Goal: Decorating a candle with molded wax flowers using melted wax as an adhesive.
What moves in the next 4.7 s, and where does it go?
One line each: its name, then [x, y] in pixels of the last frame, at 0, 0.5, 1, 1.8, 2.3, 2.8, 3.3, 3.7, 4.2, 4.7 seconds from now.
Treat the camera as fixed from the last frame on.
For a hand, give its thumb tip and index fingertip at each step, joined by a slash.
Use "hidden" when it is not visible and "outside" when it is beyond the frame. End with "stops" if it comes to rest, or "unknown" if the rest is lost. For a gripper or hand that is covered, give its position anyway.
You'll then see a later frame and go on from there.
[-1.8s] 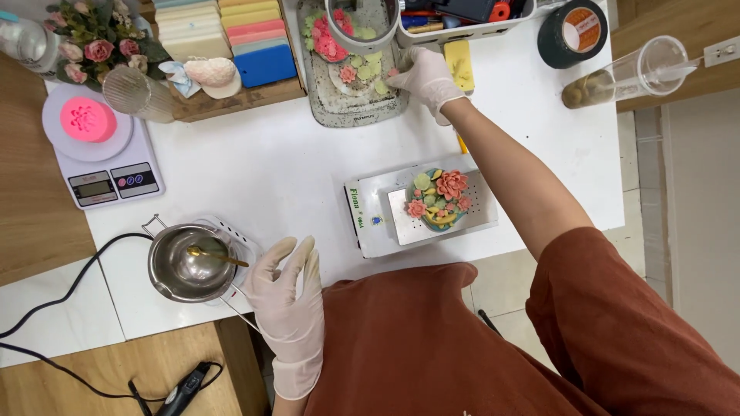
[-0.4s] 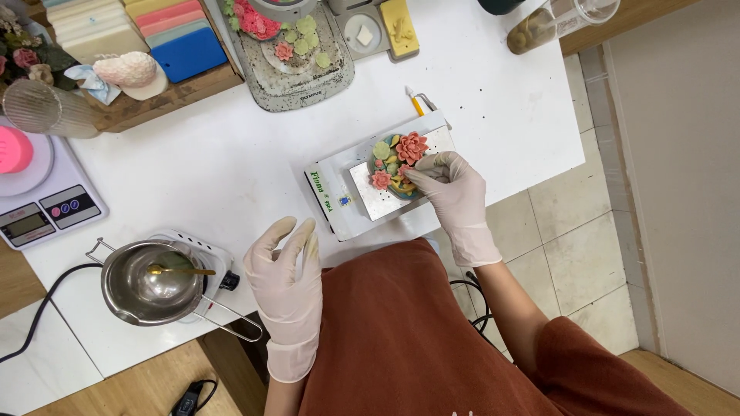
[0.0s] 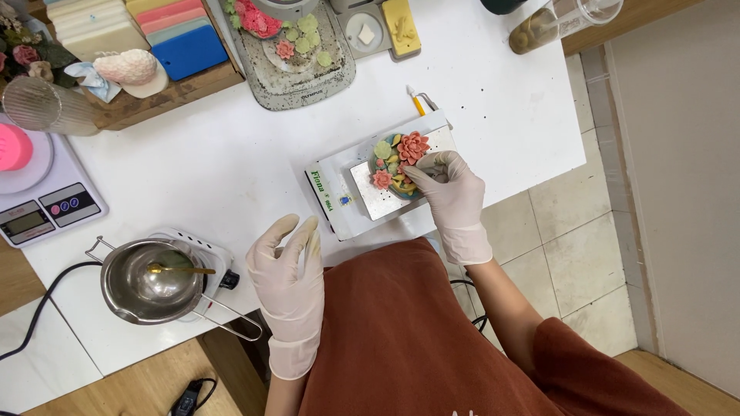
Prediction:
left hand: [316, 243]/[313, 220] [318, 243]/[315, 220] [319, 242]/[316, 222] [319, 244]/[318, 223] [319, 244]/[316, 223] [318, 245]/[316, 223] [317, 244]/[315, 224] [318, 246]/[316, 225] [319, 247]/[317, 228] [330, 247]/[316, 223]
right hand: [408, 170]/[420, 166] [414, 181]/[426, 179] [411, 187]/[418, 179] [395, 205]/[404, 173] [390, 207]/[404, 171] [391, 204]/[404, 174] [396, 205]/[406, 180] [393, 203]/[403, 180] [396, 205]/[406, 181] [407, 207]/[412, 182]

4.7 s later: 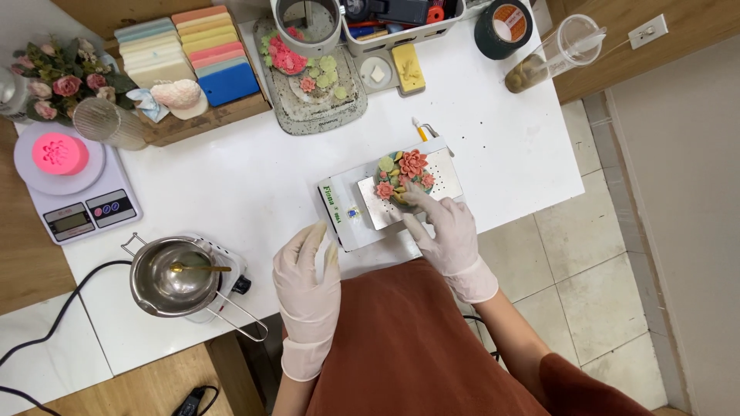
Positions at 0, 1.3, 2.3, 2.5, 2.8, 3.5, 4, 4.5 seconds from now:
teal candle decorated with wax flowers and fish: [404, 178] [404, 178] [386, 190] [382, 188] [379, 186] stops
left hand: [333, 249]/[321, 225] [423, 223]/[373, 193] [412, 198]/[358, 214] [405, 195]/[356, 209] [403, 191]/[353, 208] [403, 190]/[354, 203] [402, 190]/[352, 210] [409, 201]/[356, 224]
right hand: [405, 218]/[410, 195] [446, 200]/[432, 179] [389, 140]/[361, 141] [385, 141]/[360, 141] [383, 142]/[359, 139] [379, 132]/[355, 136] [370, 132]/[346, 136] [370, 124]/[345, 140]

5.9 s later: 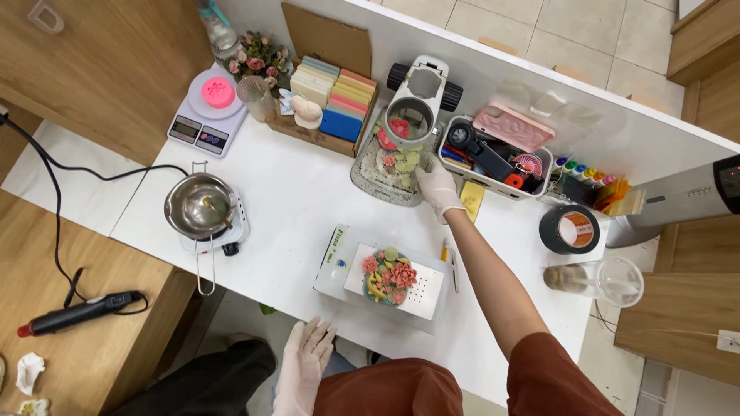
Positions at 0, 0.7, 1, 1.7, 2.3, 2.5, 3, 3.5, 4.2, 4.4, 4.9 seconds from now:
left hand: [299, 323]/[316, 321] [293, 332]/[308, 335] [294, 329]/[310, 331] [294, 332]/[309, 333] [296, 337]/[312, 335] [297, 336]/[314, 334] [292, 338]/[310, 334] [293, 335]/[312, 330] [297, 334]/[314, 330] stops
right hand: [417, 167]/[427, 154] [452, 155]/[454, 148] [460, 160]/[461, 161] [470, 160]/[471, 159] [441, 163]/[448, 160] [404, 162]/[411, 167] [405, 173]/[420, 164] [420, 172]/[427, 164] [407, 179]/[416, 167] [405, 178]/[416, 169] [427, 176]/[429, 184]

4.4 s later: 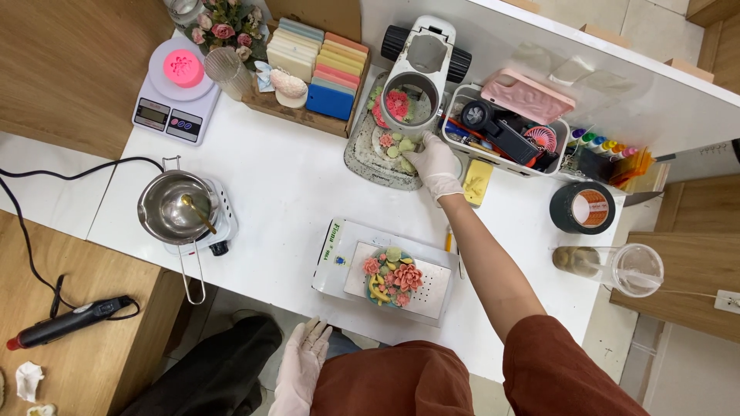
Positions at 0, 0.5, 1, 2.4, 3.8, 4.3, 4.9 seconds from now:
left hand: [300, 327]/[318, 318] [301, 324]/[318, 315] [300, 327]/[318, 319] [300, 326]/[319, 318] [300, 323]/[318, 314] [314, 312]/[332, 307] [355, 288]/[373, 291]
right hand: [403, 154]/[415, 143] [427, 148]/[430, 157] [422, 148]/[425, 152] [415, 165]/[423, 162] [408, 149]/[403, 140] [432, 195]/[428, 183] [395, 321]/[428, 244]

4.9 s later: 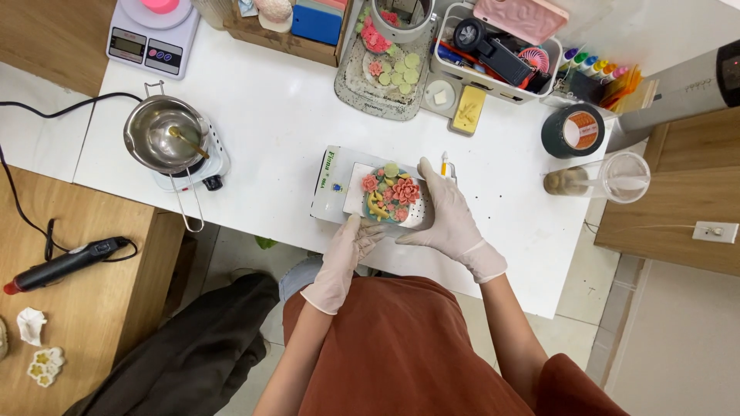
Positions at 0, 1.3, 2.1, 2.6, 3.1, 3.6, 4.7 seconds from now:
teal candle decorated with wax flowers and fish: [391, 195] [393, 168] [417, 100] [386, 26] [368, 11] hidden [413, 4]
translucent white rounded base: hidden [418, 193] [424, 156] [392, 111] [386, 104] hidden [377, 119]
left hand: [353, 215]/[372, 220] [352, 161]/[376, 148] [354, 76]/[400, 67] outside outside unknown
right hand: [397, 237]/[427, 157] [371, 211]/[431, 112] [383, 202]/[597, 28] [499, 33]/outside [483, 30]/outside unknown

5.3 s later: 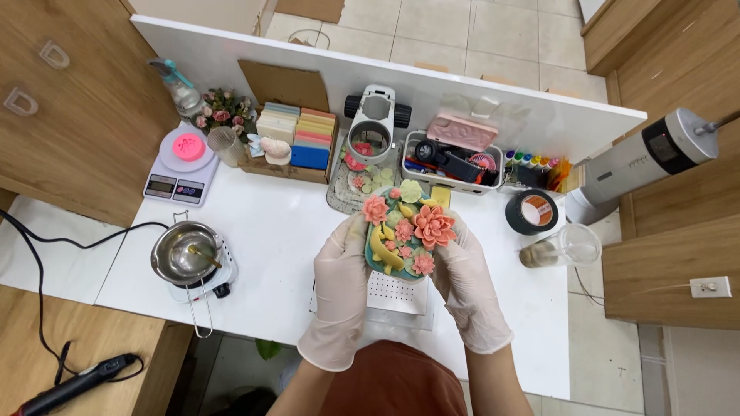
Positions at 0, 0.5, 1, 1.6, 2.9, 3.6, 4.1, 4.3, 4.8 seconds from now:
teal candle decorated with wax flowers and fish: [405, 233] [395, 258] [402, 258] [405, 260] [430, 271] [425, 282] [422, 283] [420, 284] [409, 289]
translucent white rounded base: [376, 224] [377, 226] [378, 229] [372, 248] [370, 281] [371, 286] [368, 285] [365, 285] [347, 286]
left hand: [357, 222]/[372, 210] [354, 247]/[368, 238] [372, 252]/[372, 234] [379, 252]/[366, 227] [366, 277]/[360, 261] [363, 284]/[359, 269] [360, 282]/[354, 267] [354, 282]/[354, 272] [337, 286]/[333, 272]
right hand: [435, 228]/[427, 209] [423, 256]/[414, 243] [425, 255]/[418, 248] [430, 261]/[415, 251] [464, 255]/[428, 251] [455, 266]/[426, 266] [450, 266]/[421, 267] [448, 267]/[421, 268] [436, 269]/[410, 271]

